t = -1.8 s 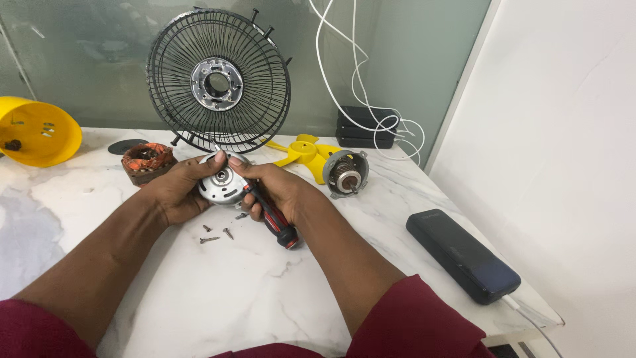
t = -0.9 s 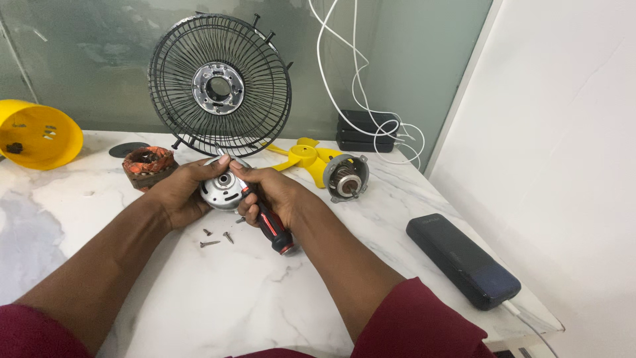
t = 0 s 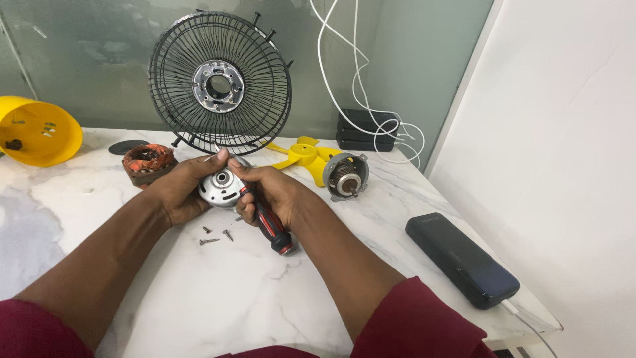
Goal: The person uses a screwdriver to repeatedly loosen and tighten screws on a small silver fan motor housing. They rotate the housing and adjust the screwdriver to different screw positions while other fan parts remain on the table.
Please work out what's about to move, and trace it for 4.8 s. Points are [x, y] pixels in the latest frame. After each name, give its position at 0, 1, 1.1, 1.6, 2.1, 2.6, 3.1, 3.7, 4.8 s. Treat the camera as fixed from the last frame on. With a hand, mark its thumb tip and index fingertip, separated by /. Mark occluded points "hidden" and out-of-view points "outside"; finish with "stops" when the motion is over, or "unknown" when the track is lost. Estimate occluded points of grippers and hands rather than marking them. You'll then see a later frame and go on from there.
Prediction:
silver motor housing cover: [223, 181] [222, 181] [224, 180] [230, 172] [227, 156] [225, 156] [223, 157] [230, 165] [226, 167]
red and black screwdriver: [259, 209] [256, 211] [258, 207] [274, 201] [273, 196] [277, 193] [261, 200] [268, 199] [260, 202]
left hand: [221, 150]/[235, 165] [223, 153]/[233, 166] [224, 150]/[234, 162] [226, 147]/[239, 154] [212, 139]/[228, 145] [219, 149]/[227, 153] [217, 146]/[226, 151] [231, 153]/[232, 152] [222, 145]/[235, 150]
right hand: [230, 159]/[234, 179] [224, 165]/[234, 185] [226, 161]/[234, 183] [248, 142]/[250, 168] [243, 151]/[253, 161] [271, 139]/[262, 154] [240, 152]/[248, 165] [257, 143]/[253, 160] [236, 146]/[233, 160]

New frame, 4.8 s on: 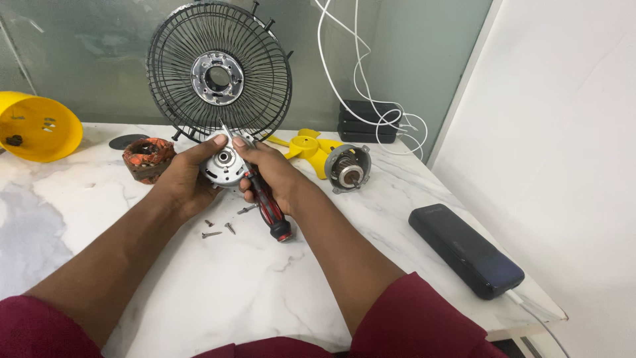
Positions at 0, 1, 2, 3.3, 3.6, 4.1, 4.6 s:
silver motor housing cover: [225, 159] [228, 164] [226, 169] [226, 162] [239, 145] [220, 165] [226, 167]
red and black screwdriver: [260, 194] [261, 195] [259, 198] [275, 197] [275, 189] [276, 180] [270, 165]
left hand: [220, 136]/[233, 142] [225, 141]/[233, 148] [228, 138]/[234, 147] [225, 139]/[229, 148] [204, 125]/[227, 136] [199, 133]/[220, 143] [213, 134]/[224, 145]
right hand: [234, 138]/[232, 151] [238, 142]/[239, 153] [233, 145]/[235, 162] [240, 153]/[245, 160] [256, 133]/[262, 148] [292, 125]/[272, 136] [262, 129]/[247, 148]

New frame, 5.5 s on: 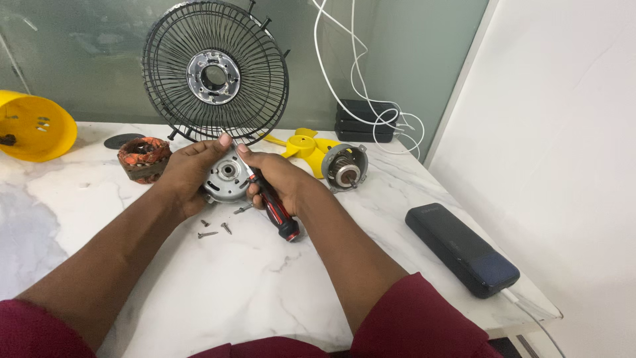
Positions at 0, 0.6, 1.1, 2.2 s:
silver motor housing cover: [228, 174] [227, 174] [227, 178] [242, 146]
left hand: [224, 134]/[230, 147] [223, 137]/[230, 150] [229, 143]/[231, 152] [211, 134]/[220, 133]
right hand: [238, 144]/[240, 170] [232, 150]/[237, 169] [228, 155]/[237, 172] [258, 134]/[261, 148]

